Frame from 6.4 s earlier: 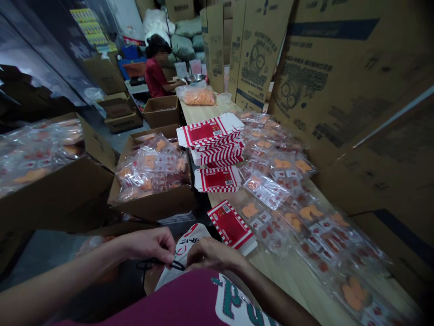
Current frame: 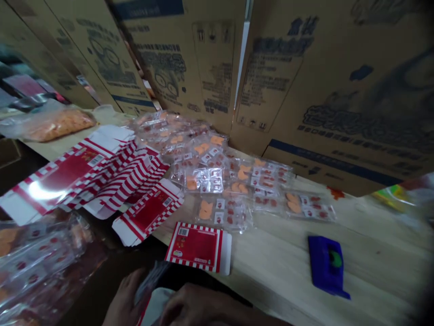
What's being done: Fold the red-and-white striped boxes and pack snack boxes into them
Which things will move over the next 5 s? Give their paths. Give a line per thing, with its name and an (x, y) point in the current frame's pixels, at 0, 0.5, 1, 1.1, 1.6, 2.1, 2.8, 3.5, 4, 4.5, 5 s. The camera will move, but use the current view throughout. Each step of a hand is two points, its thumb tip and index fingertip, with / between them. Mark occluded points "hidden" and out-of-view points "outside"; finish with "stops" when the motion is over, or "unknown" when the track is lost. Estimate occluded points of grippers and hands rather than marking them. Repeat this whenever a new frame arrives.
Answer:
red-and-white striped box: (198, 247) (198, 245) (194, 257) (193, 257) (192, 251) (201, 251) (204, 251) (215, 296) (213, 316) (210, 321) (210, 325)
clear plastic snack packet: (221, 213) (221, 213) (221, 213) (218, 211) (255, 240) (252, 283) (245, 259) hidden hidden hidden hidden
left hand: (148, 286)/(147, 272) (196, 277)/(209, 236) (197, 288)/(207, 243) (195, 288)/(205, 244) (193, 270)/(203, 239) (205, 269)/(217, 242) (208, 277)/(221, 243) (216, 278)/(214, 249) (213, 286)/(212, 274) (213, 277)/(214, 272) (212, 277)/(213, 277)

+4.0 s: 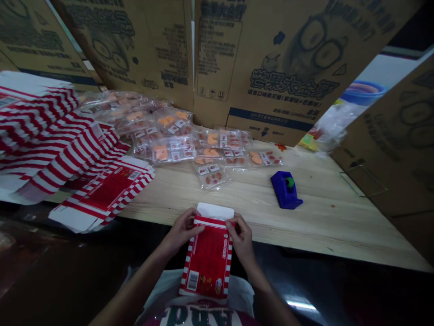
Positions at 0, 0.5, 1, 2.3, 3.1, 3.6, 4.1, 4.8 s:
red-and-white striped box: (208, 254) (206, 260) (205, 263) (237, 262) (255, 269) (247, 276) (238, 285) (228, 277)
left hand: (203, 227)/(200, 220) (202, 222)/(201, 219) (200, 220)/(201, 221) (208, 221)/(207, 221) (215, 223)/(208, 223) (224, 225)/(220, 226) (230, 229)/(225, 230) (229, 234)/(228, 232)
right hand: (227, 223)/(227, 227) (225, 224)/(223, 223) (223, 225)/(224, 223) (296, 203)/(294, 200) (301, 201)/(299, 205) (289, 212)/(289, 215) (232, 236)/(236, 230) (235, 228)/(232, 228)

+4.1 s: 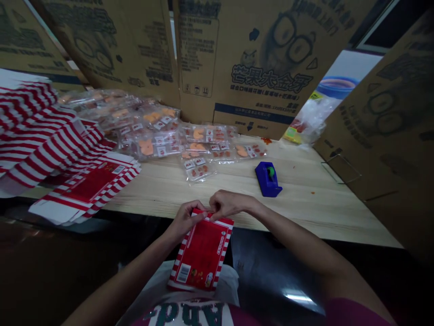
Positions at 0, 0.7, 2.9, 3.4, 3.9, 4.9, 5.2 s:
red-and-white striped box: (202, 253) (215, 250) (312, 208) stops
red-and-white striped box: (90, 185) (90, 185) (95, 181) (89, 183) (131, 185) (187, 195) (181, 210)
left hand: (208, 214)/(204, 215) (204, 216)/(206, 215) (123, 184)/(103, 164) (116, 186)/(97, 163) (143, 203)/(123, 165) (176, 212)/(180, 222) (174, 197)/(177, 201)
right hand: (212, 221)/(216, 215) (214, 212)/(212, 215) unknown

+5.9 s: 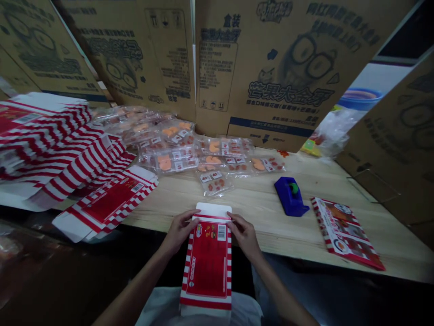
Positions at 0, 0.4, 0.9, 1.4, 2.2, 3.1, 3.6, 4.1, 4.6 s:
red-and-white striped box: (209, 258) (209, 263) (209, 269) (210, 270) (214, 264) (189, 260) (188, 268) (191, 230) (180, 221)
clear plastic snack packet: (213, 182) (213, 182) (213, 182) (213, 182) (213, 182) (213, 182) (213, 182) (214, 181) (238, 203)
left hand: (199, 218)/(201, 211) (202, 220)/(201, 212) (202, 227)/(202, 228) (204, 227)/(203, 229) (208, 223)/(206, 224) (218, 216)/(215, 219) (220, 224)/(217, 227) (167, 194)/(164, 195) (175, 238)/(175, 208)
right hand: (229, 222)/(227, 214) (228, 224)/(228, 217) (226, 231)/(227, 229) (231, 229)/(230, 232) (307, 199)/(308, 204) (284, 217)/(286, 221) (217, 235)/(223, 232) (215, 201)/(215, 194) (252, 215)/(250, 217)

